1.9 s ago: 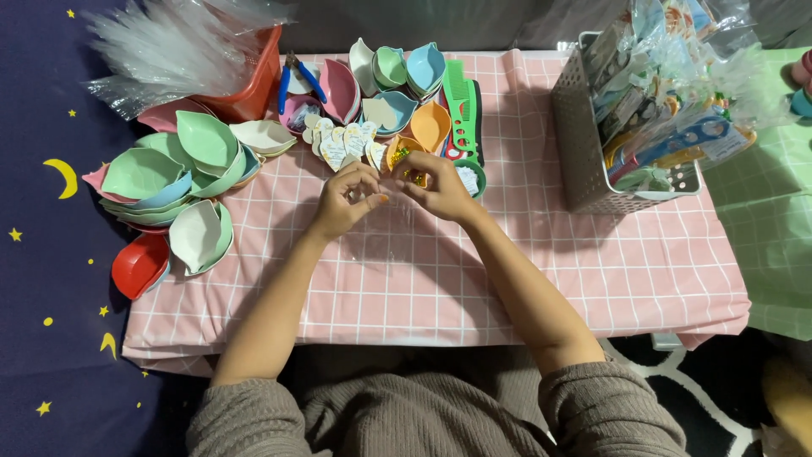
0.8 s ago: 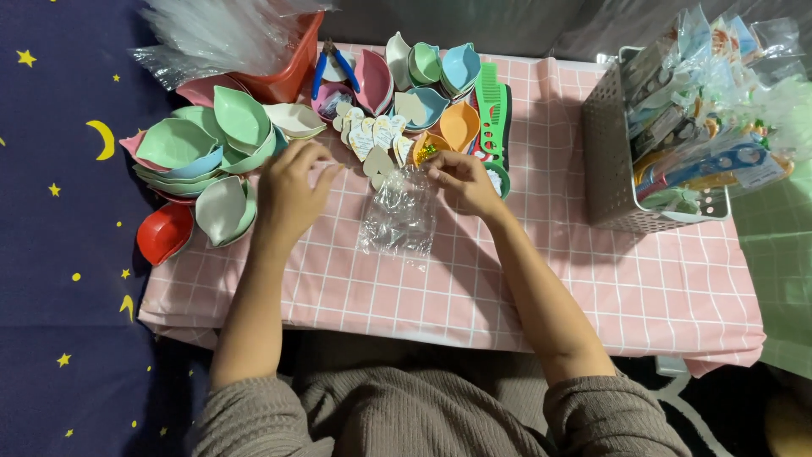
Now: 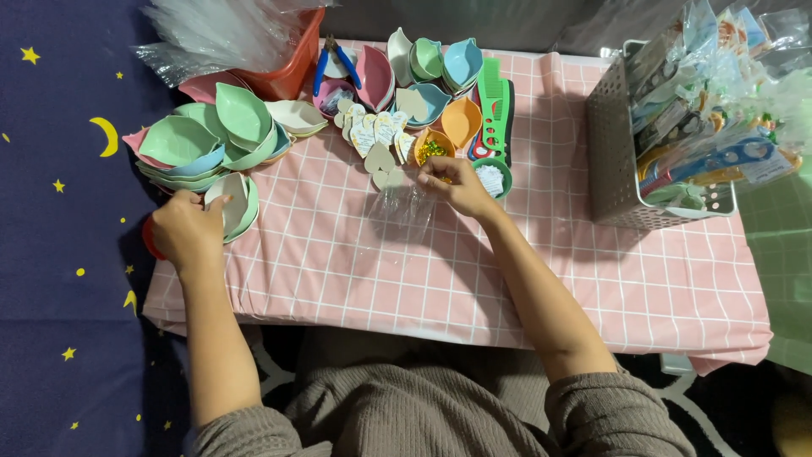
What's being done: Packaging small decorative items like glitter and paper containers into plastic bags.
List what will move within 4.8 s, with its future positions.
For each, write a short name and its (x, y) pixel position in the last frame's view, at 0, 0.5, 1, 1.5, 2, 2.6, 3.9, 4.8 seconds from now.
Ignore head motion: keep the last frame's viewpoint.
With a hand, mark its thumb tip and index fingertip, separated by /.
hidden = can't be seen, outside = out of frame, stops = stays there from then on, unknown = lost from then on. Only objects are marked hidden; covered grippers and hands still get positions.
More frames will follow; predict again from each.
clear plastic bag: (403, 213) (403, 217) (402, 216) (405, 212) (420, 209) (401, 214) (404, 229) (401, 228)
white leaf-shaped dish: (228, 201) (202, 183) (394, 125) (403, 140) (421, 140) (427, 151) (441, 187) (438, 184)
left hand: (222, 205)/(198, 203) (176, 194)/(174, 184) (387, 141)/(378, 116) (397, 158)/(391, 133) (402, 167)/(399, 144) (417, 168)/(413, 150) (430, 194)/(432, 169) (426, 191)/(427, 164)
right hand: (416, 180)/(417, 185) (417, 177)/(419, 188) (416, 183)/(414, 188) (423, 172)/(418, 172) (434, 151)/(427, 141) (435, 149)/(447, 109) (490, 187)/(487, 174) (510, 170)/(506, 163)

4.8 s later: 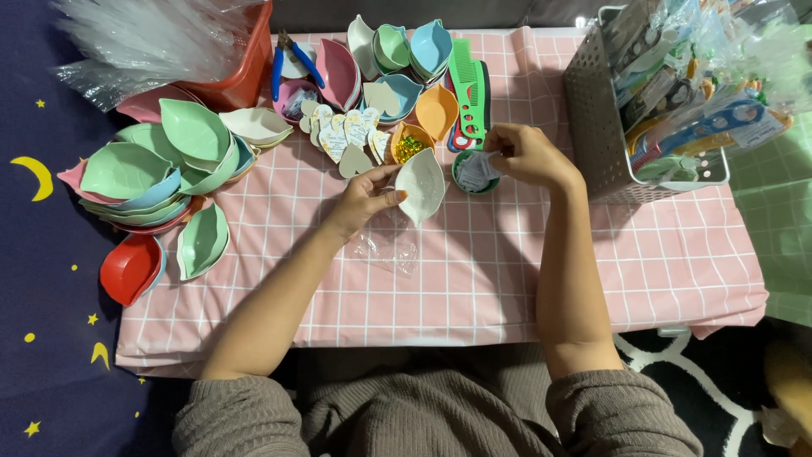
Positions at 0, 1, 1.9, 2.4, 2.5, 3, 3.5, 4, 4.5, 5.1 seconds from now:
clear plastic bag: (387, 237) (390, 240) (389, 238) (390, 239) (391, 240) (392, 237) (403, 224) (398, 217) (409, 210) (401, 217)
white leaf-shaped dish: (420, 187) (420, 186) (416, 180) (417, 181) (417, 182) (419, 186) (413, 206) (406, 196) (419, 193) (403, 217)
small white paper label: (486, 164) (441, 143) (412, 191) (413, 192) (413, 192) (418, 193) (410, 211) (406, 200) (414, 200) (403, 227)
right hand: (494, 163)/(489, 155) (447, 146)/(441, 129) (470, 156)/(481, 155) (473, 186)/(471, 174) (478, 175)/(476, 163) (449, 167)/(429, 147) (428, 173)/(428, 166) (423, 195)/(414, 155) (429, 168)/(425, 147) (425, 168)/(426, 163)

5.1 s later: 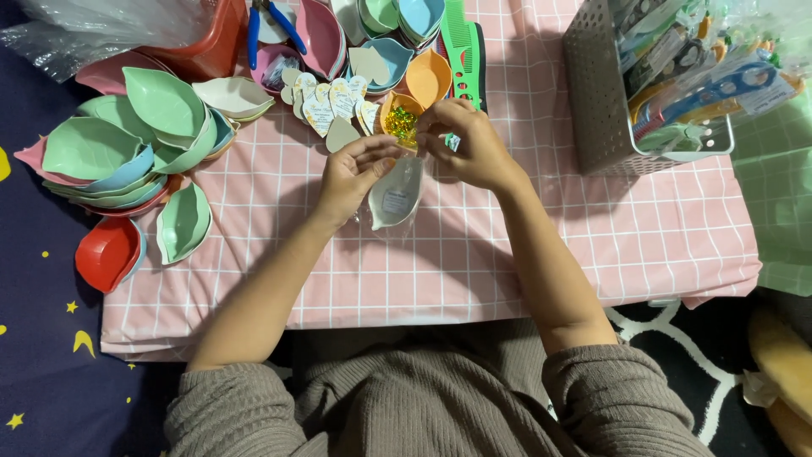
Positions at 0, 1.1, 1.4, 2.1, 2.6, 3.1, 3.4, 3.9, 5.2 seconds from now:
clear plastic bag: (393, 193) (394, 169) (398, 172) (403, 201) (402, 202) (408, 202) (408, 202) (404, 199) (395, 201)
white leaf-shaped dish: (396, 193) (396, 173) (401, 177) (401, 197) (402, 192) (405, 192) (406, 192) (402, 192) (395, 199)
small white paper label: (396, 203) (394, 178) (401, 181) hidden hidden hidden hidden hidden hidden
left hand: (396, 157)/(394, 135) (373, 144)/(359, 140) (387, 154)/(365, 132) (389, 155)/(389, 154) (384, 156)/(379, 150) (384, 151)/(383, 143) (386, 159)/(384, 152) (385, 153)/(387, 145) (384, 160)/(390, 141)
right hand: (418, 140)/(419, 134) (405, 123)/(399, 114) (401, 123)/(391, 134) (391, 146)/(390, 162) (389, 150)/(395, 157) (395, 161)/(396, 161) (396, 157)/(398, 161) (391, 161)/(393, 162) (384, 150)/(364, 149)

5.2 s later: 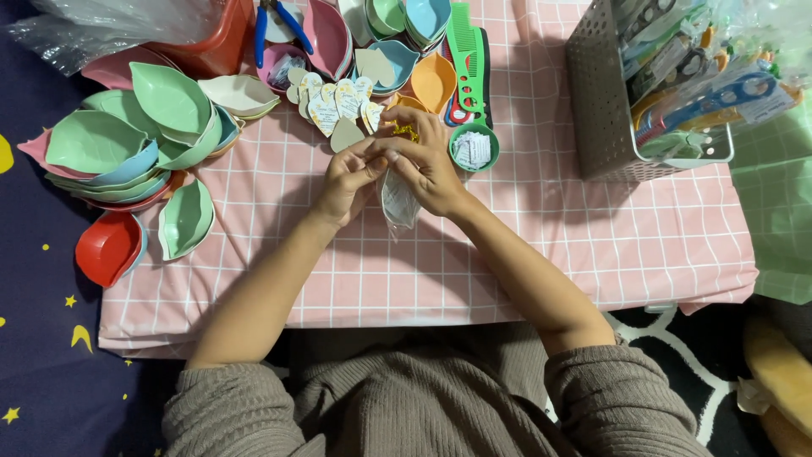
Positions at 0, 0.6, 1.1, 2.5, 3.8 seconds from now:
clear plastic bag: (398, 201) (398, 228) (389, 202) (388, 209) (392, 201)
white leaf-shaped dish: (398, 199) (399, 232) (389, 206) (388, 211) (392, 202)
small white paper label: hidden (394, 244) (387, 216) (384, 223) (387, 214)
left hand: (388, 160)/(394, 141) (389, 200)/(383, 199) (381, 179)/(392, 178) (386, 173)/(395, 174) (389, 161)/(397, 156)
right hand: (389, 150)/(369, 149) (385, 185)/(369, 186) (422, 125)/(421, 124) (415, 141)/(419, 138) (427, 124)/(427, 125)

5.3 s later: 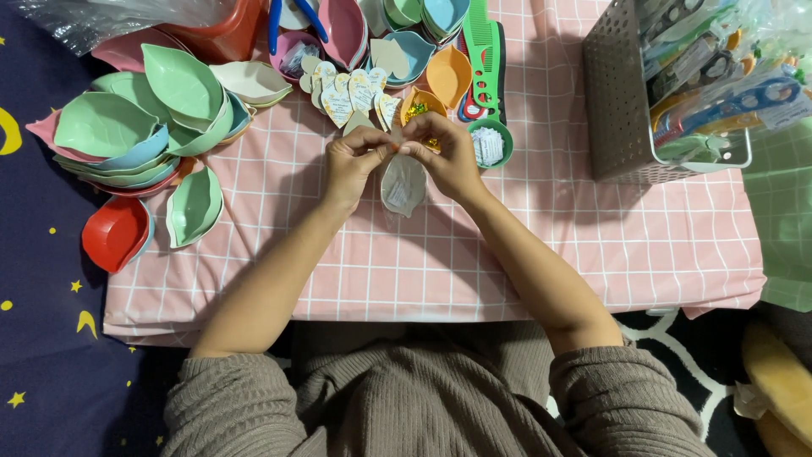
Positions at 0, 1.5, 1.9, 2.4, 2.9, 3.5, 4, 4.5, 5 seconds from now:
clear plastic bag: (402, 182) (404, 181) (402, 188) (397, 193) (400, 199) (405, 184) (397, 178) (396, 184) (453, 137)
white leaf-shaped dish: (402, 184) (404, 181) (402, 188) (397, 195) (400, 201) (405, 184) (399, 175) (398, 184) (456, 136)
small white paper label: (398, 194) (401, 194) (402, 201) (398, 207) (402, 212) (404, 197) (395, 193) (393, 201) (448, 152)
gold twist tie: (398, 143) (403, 143) (394, 149) (392, 151) (389, 159) (406, 137) (412, 133) (406, 141) hidden
left hand: (400, 141)/(393, 138) (401, 143)/(398, 140) (396, 137)/(395, 141) (396, 144)/(396, 145) (396, 158)/(393, 152) (396, 149)/(410, 136) (390, 138)/(406, 128) (394, 146)/(409, 141) (407, 164)/(420, 150)
right hand: (396, 145)/(404, 132) (400, 138)/(405, 135) (395, 149)/(400, 147) (394, 154)/(397, 152) (388, 164)/(390, 161) (405, 137)/(409, 136) (421, 127)/(406, 125) (407, 141)/(409, 135) (490, 97)/(494, 104)

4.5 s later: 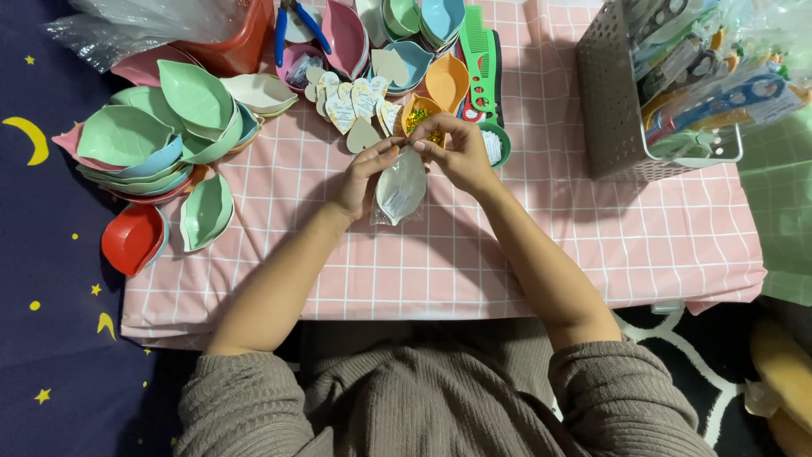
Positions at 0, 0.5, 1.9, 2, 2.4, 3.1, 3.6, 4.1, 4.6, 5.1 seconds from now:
clear plastic bag: (400, 185) (454, 138) hidden hidden (651, 129) stops
white leaf-shaped dish: (401, 185) (457, 137) hidden hidden (651, 131) stops
small white paper label: (397, 201) (448, 150) hidden hidden hidden hidden hidden hidden hidden hidden
left hand: (397, 148)/(411, 143) (409, 165)/(422, 151) (430, 188)/(436, 177) (428, 187)/(435, 177) (427, 185)/(434, 176) (433, 185)/(437, 186) stops
right hand: (409, 143)/(411, 137) (487, 98)/(491, 104) (677, 93)/(670, 85) (626, 66)/(618, 53) (529, 63)/(526, 47) (489, 86)/(502, 58) (494, 90)/(480, 84) (490, 102)/(485, 91) (472, 119)/(480, 100) (487, 100)/(493, 94)

